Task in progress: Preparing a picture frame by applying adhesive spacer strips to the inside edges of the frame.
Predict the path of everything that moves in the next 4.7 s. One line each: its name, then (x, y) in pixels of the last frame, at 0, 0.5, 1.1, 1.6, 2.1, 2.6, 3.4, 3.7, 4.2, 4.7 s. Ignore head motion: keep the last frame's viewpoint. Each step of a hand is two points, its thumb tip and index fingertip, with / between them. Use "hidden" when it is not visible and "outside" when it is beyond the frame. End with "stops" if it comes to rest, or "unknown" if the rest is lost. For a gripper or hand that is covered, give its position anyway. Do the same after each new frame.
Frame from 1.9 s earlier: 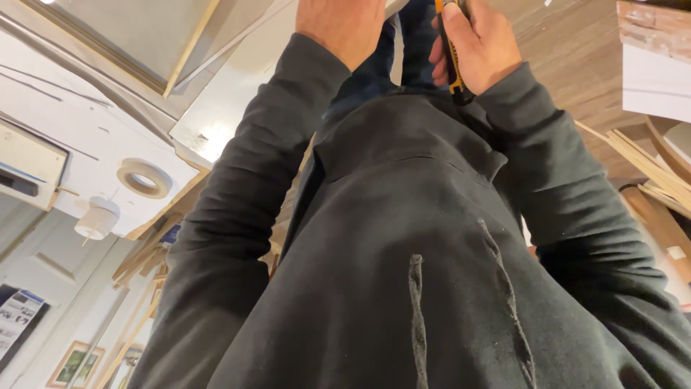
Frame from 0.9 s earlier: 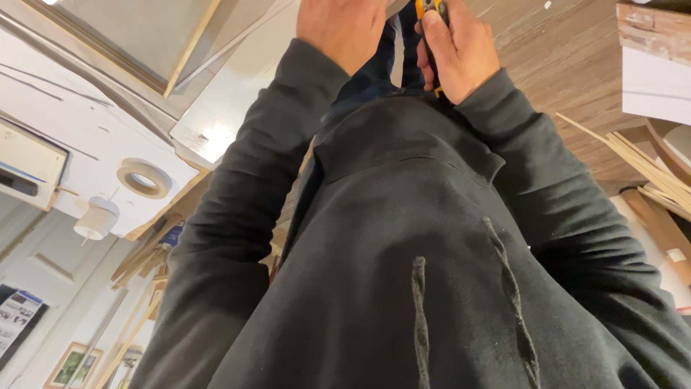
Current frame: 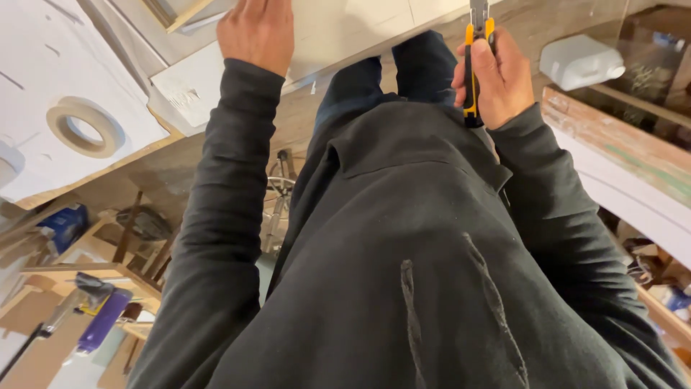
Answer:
yellow and black utility knife: (477, 63) (466, 61) (491, 52) (454, 56) (329, 82) (297, 75) (299, 72) (299, 72) (299, 73) (327, 62)
thin white spacer strip: (313, 13) (311, 30) (309, 50) (315, 63) (335, 39) (361, 29) (356, 28) (356, 28) (357, 30) (297, 56)
right hand: (483, 38)/(466, 51) (472, 33)/(459, 44) (494, 22)/(481, 33) (448, 30)/(441, 44) (315, 81)/(327, 80) (282, 76)/(306, 80) (280, 70)/(301, 72) (282, 69)/(304, 73) (282, 71)/(303, 75) (303, 52)/(321, 60)

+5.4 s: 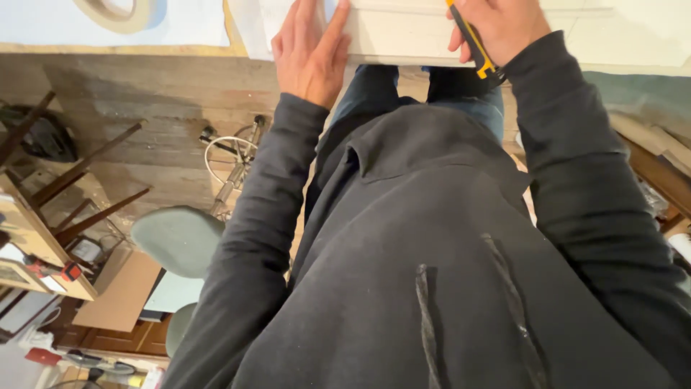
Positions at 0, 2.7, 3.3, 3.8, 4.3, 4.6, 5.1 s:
yellow and black utility knife: (469, 35) (633, 91) (629, 84) (542, 84) (499, 68) (494, 67) (488, 66)
thin white spacer strip: (437, 10) outside outside outside hidden hidden hidden
right hand: outside/(453, 19) (662, 69)/(640, 68) (653, 67)/(631, 66) (549, 62)/(545, 62) (491, 45)/(490, 61) (485, 42)/(483, 57) (478, 42)/(479, 56)

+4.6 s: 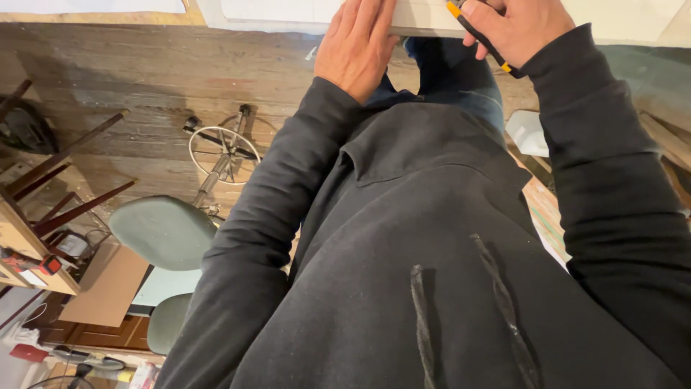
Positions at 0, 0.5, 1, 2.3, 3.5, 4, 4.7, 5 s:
yellow and black utility knife: (480, 32) (475, 31) (517, 42) (575, 95) (592, 93) (584, 85) (585, 92) (583, 98)
left hand: (391, 39)/outside (400, 37)/outside (405, 32)/outside unknown
right hand: (469, 3)/(469, 21) (463, 4)/(465, 21) (509, 1)/(504, 25) (601, 75)/(588, 71) (624, 72)/(607, 70) (614, 67)/(600, 60) (606, 76)/(602, 65) (595, 85)/(586, 79)

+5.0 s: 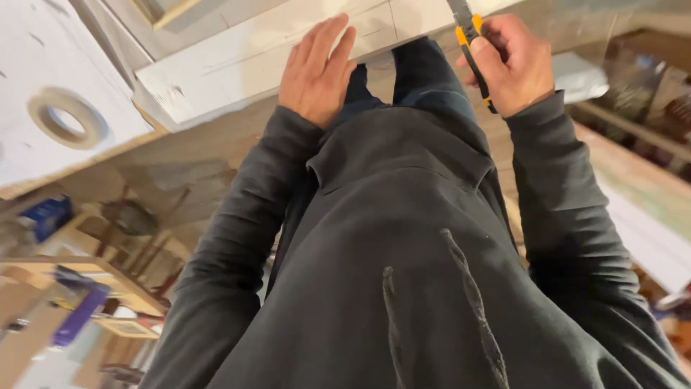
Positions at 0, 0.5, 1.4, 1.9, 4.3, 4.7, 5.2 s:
yellow and black utility knife: (476, 56) (423, 56) (406, 68) (403, 70) hidden hidden outside
thin white spacer strip: hidden hidden hidden hidden (351, 44) (285, 68) (196, 124)
left hand: (349, 65)/(351, 30) (341, 84)/(332, 46) (338, 72)/(331, 40) (349, 69)/(336, 38) (336, 55)/(336, 44) (287, 96)/(290, 71) (257, 99)/(266, 77)
right hand: (479, 40)/(473, 35) (409, 36)/(405, 31) (392, 47)/(396, 46) (389, 47)/(390, 45) (387, 37)/(389, 33) (401, 55)/(403, 52) (374, 76)/(372, 57)

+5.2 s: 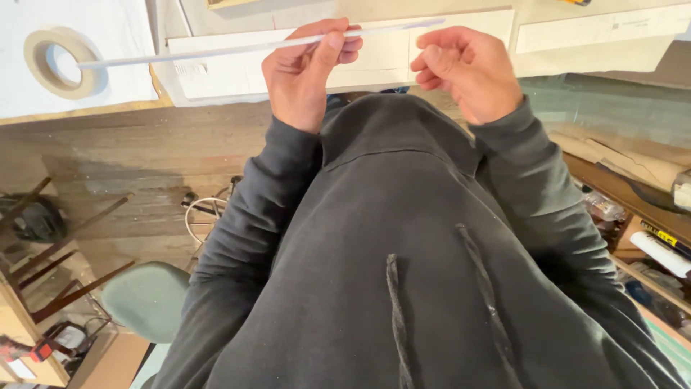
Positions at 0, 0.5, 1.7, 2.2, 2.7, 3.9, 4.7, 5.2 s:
yellow and black utility knife: (577, 2) hidden hidden hidden hidden (410, 42) (410, 36) (405, 39)
thin white spacer strip: (265, 46) (281, 88) (293, 27) (313, 8) (319, 13) (368, 13) (363, 12) (368, 14)
left hand: (334, 36)/(343, 23) (362, 64)/(365, 49) (358, 45)/(369, 36) outside (317, 20)/(328, 18) (348, 35)/(350, 28) (342, 32)/(344, 30) (345, 36)/(345, 31)
right hand: (431, 50)/(424, 41) (433, 39)/(419, 45) (391, 61)/(396, 26) (406, 50)/(429, 19) unknown

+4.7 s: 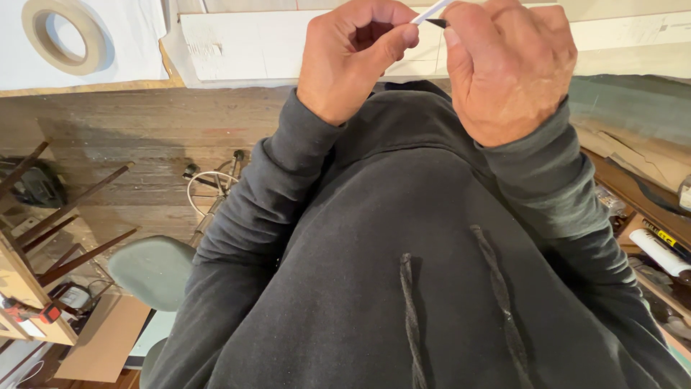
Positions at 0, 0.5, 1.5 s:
right hand: (467, 47)/(466, 40) (460, 50)/(465, 43) (451, 55)/(462, 53)

